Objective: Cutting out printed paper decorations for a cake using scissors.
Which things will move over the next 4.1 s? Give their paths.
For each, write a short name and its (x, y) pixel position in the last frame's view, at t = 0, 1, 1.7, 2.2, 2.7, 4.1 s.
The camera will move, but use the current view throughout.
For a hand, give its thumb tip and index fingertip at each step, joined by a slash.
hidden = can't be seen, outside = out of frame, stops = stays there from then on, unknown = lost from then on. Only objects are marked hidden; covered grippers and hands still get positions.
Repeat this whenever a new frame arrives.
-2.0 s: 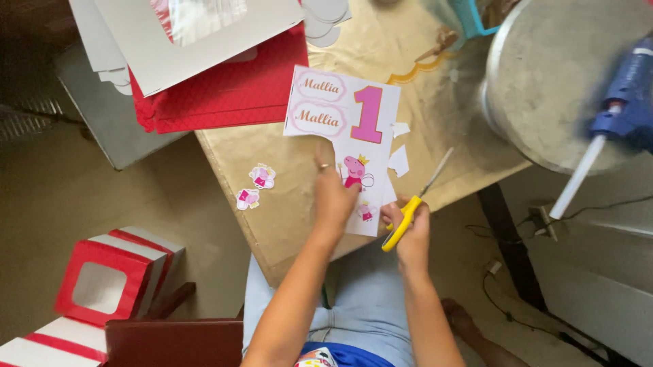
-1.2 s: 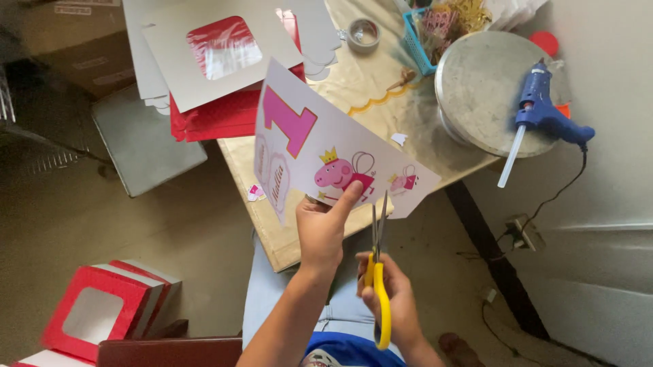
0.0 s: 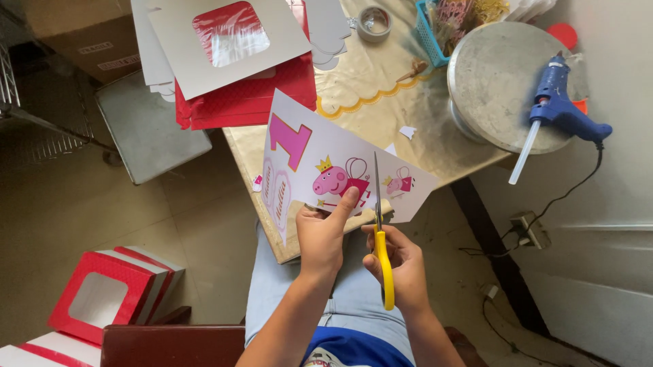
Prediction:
yellow-handled scissors: (380, 230) (350, 195) (332, 278) (336, 290) (411, 267) (370, 296)
large printed sheet with pink number 1, names and Peppa Pig: (329, 168) (297, 172) (584, 324) hidden hidden hidden
small paper piece with Peppa Pig print: hidden (354, 182) (354, 182) (354, 182) (354, 182) (356, 240)
left hand: (352, 192)/(351, 186) (332, 178)/(332, 179) outside/(512, 360) outside (343, 202)/(334, 186) (348, 260)/(313, 212)
right hand: (361, 260)/(365, 230) (343, 203)/(340, 203) (323, 294)/(324, 284) (326, 309)/(328, 295) (396, 268)/(400, 261) (361, 332)/(351, 283)

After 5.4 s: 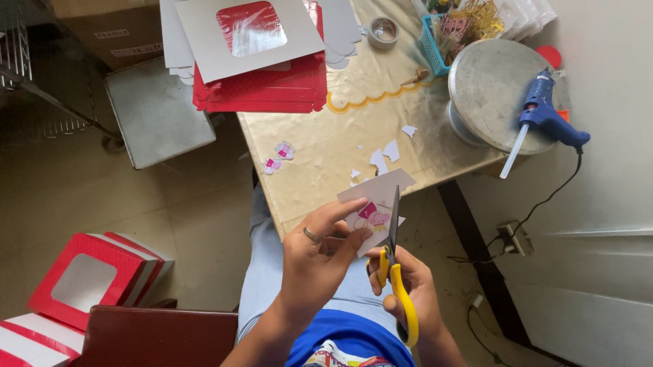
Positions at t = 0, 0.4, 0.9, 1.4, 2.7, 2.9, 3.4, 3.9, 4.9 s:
yellow-handled scissors: (392, 262) (391, 262) (390, 263) (387, 262) (388, 267) (395, 263) (398, 272) (389, 263) (384, 246)
small paper piece with Peppa Pig print: (373, 212) (374, 213) (373, 215) (370, 217) (374, 218) (377, 224) (378, 235) (369, 231) (368, 212)
left hand: (367, 235)/(362, 201) (365, 235)/(363, 202) (364, 239)/(364, 208) (361, 242)/(360, 211) (364, 245)/(359, 211) (367, 248)/(365, 227) (367, 263)/(368, 245) (360, 261)/(360, 251) (359, 240)/(360, 228)
right hand: (390, 306)/(368, 254) (396, 307)/(365, 258) (396, 310)/(364, 262) (394, 311)/(362, 265) (389, 314)/(367, 268) (399, 310)/(367, 256) (419, 327)/(363, 272) (406, 319)/(354, 268) (386, 291)/(358, 246)

